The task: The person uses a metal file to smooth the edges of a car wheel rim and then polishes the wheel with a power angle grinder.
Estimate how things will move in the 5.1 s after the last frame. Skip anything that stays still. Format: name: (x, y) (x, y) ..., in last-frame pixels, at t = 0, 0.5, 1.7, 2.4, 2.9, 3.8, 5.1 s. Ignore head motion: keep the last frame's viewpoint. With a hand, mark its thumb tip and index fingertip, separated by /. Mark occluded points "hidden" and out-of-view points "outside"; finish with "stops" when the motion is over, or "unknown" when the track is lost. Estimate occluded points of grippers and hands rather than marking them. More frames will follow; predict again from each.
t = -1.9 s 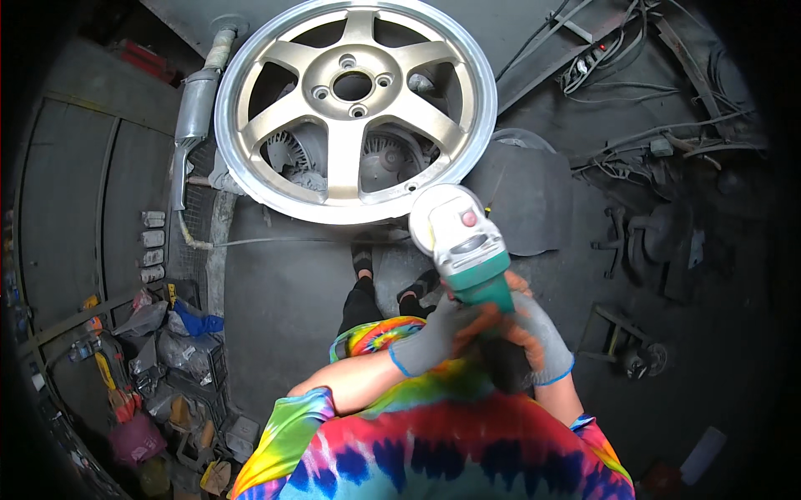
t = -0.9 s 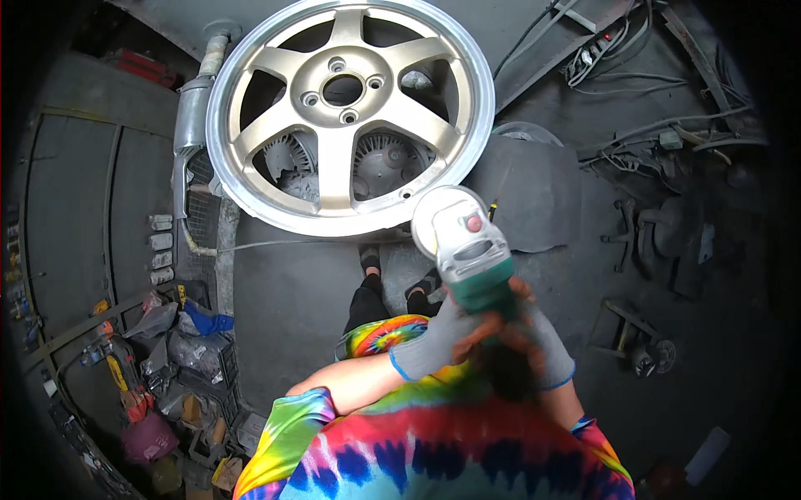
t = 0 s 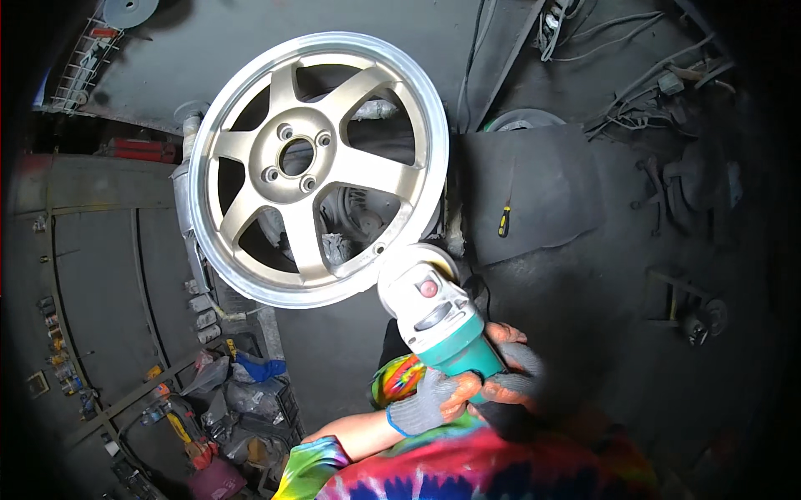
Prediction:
green and silver angle grinder: (454, 346) (442, 357) (426, 349) (428, 338) (422, 335) (414, 352) (401, 354)
left hand: (445, 355)/(483, 361) (440, 364)/(472, 370) (431, 371)/(461, 338) (446, 376)/(478, 331) (440, 366)/(469, 329) (434, 388)/(463, 341) (412, 387)/(446, 346)
right hand: (474, 383)/(476, 370) (479, 402)/(478, 358) (461, 386)/(461, 369) (458, 390)/(454, 374) (458, 373)/(455, 356) (446, 401)/(439, 382) (436, 394)/(428, 392)

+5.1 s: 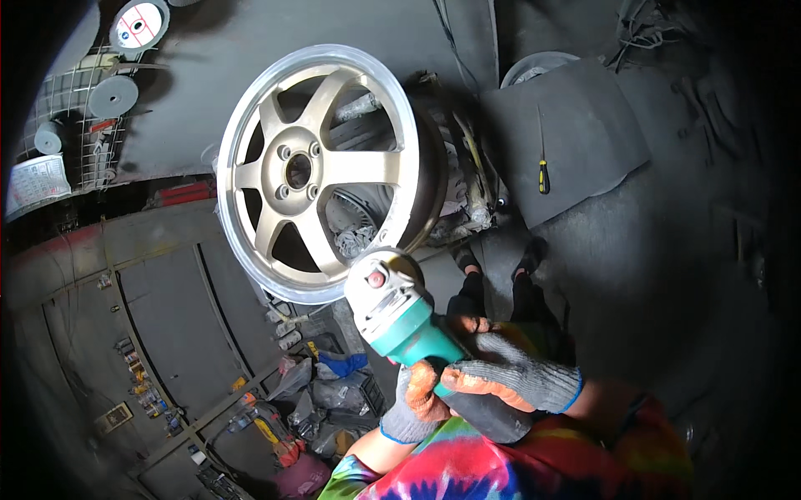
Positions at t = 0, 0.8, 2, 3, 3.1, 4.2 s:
green and silver angle grinder: (411, 336) (409, 334) (409, 322) (413, 315) (415, 310) (405, 330)
left hand: (413, 369)/(467, 323) (415, 367)/(466, 317) (415, 359)/(464, 308) (422, 345)/(474, 305) (419, 344)/(473, 305) (408, 374)/(451, 326)
right hand: (443, 375)/(447, 373) (446, 377)/(442, 381) (450, 373)/(437, 357) (455, 359)/(440, 350) (455, 358)/(439, 349) (444, 382)/(424, 371)

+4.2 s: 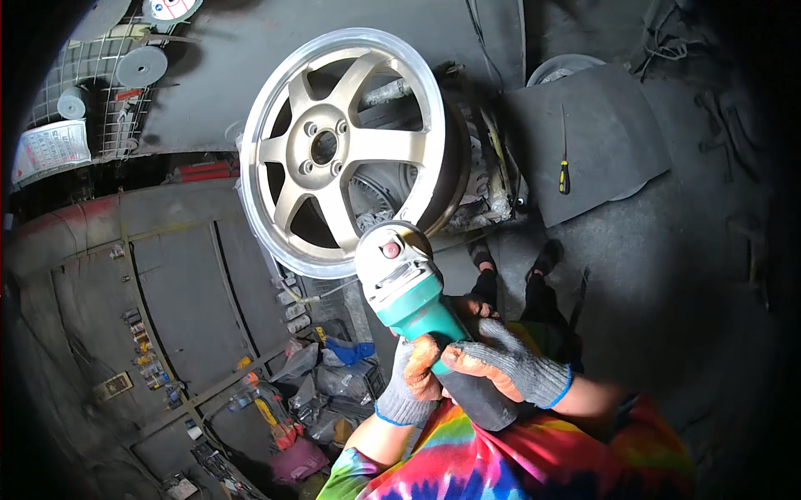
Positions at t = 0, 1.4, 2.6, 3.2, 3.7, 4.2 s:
green and silver angle grinder: (416, 309) (496, 289) (495, 276) (504, 275) (495, 288) (493, 272)
left hand: (415, 351)/(462, 309) (498, 336)/(542, 291) (495, 319)/(545, 284) (508, 319)/(532, 271) (521, 329)/(543, 298) (497, 315)/(547, 280)
right hand: (450, 365)/(431, 353) (520, 327)/(507, 330) (505, 343)/(503, 317) (522, 316)/(517, 305) (539, 325)/(520, 309) (511, 330)/(505, 308)

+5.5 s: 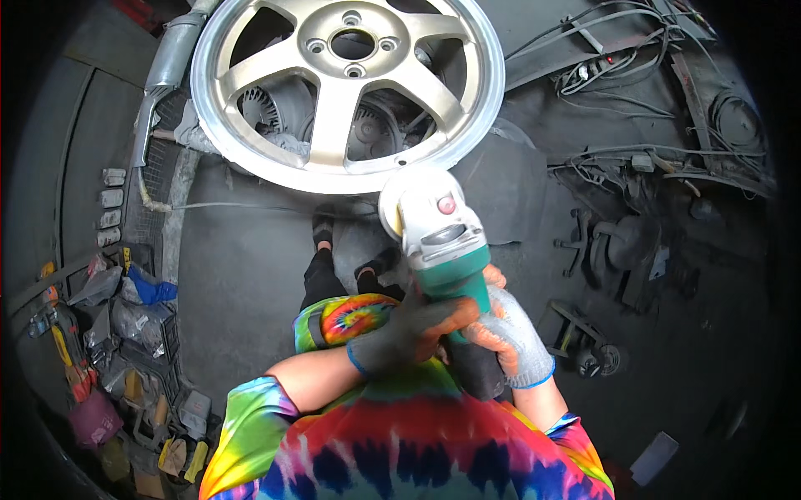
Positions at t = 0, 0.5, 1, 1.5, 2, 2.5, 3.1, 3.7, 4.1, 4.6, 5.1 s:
green and silver angle grinder: (454, 272) (451, 276) (450, 277) (452, 269) (470, 265) (484, 248) (456, 281) (363, 286) (389, 268) (384, 274) (395, 258)
left hand: (479, 311)/(498, 283) (472, 309)/(495, 280) (468, 303)/(498, 277) (474, 305)/(498, 277) (487, 296)/(506, 271) (502, 282)/(523, 267) (475, 316)/(491, 281) (398, 324)/(413, 274) (445, 302)/(424, 271) (430, 308)/(405, 271) (425, 294)/(406, 265)
right hand: (466, 319)/(454, 299) (469, 318)/(450, 297) (464, 324)/(445, 294) (480, 312)/(457, 291) (482, 307)/(464, 288) (500, 286)/(480, 270) (463, 336)/(453, 318) (369, 351)/(360, 333) (388, 337)/(386, 329) (394, 343)/(377, 323) (406, 324)/(381, 309)

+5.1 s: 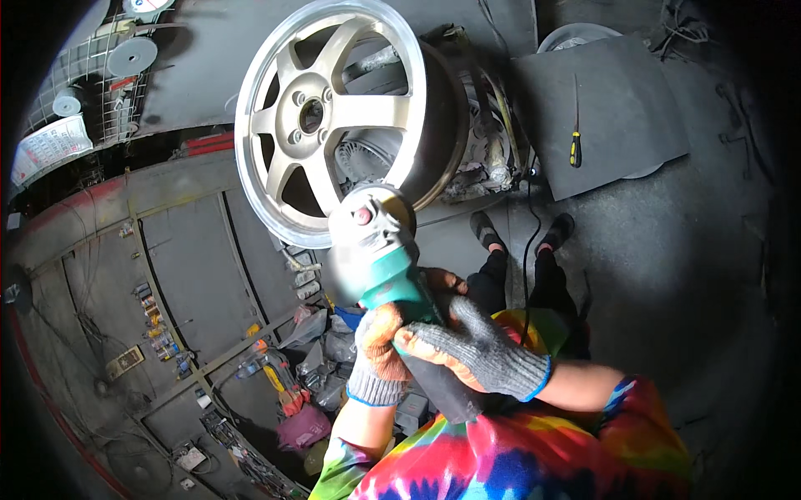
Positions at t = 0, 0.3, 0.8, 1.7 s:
green and silver angle grinder: (388, 284) (388, 280) (380, 283) (394, 258)
left hand: (384, 319)/(435, 276) (377, 312)/(438, 274) (382, 311)/(435, 274) (394, 289)/(443, 254)
right hand: (400, 343)/(405, 327) (396, 331)/(399, 321) (399, 329)/(400, 322) (412, 309)/(408, 302)

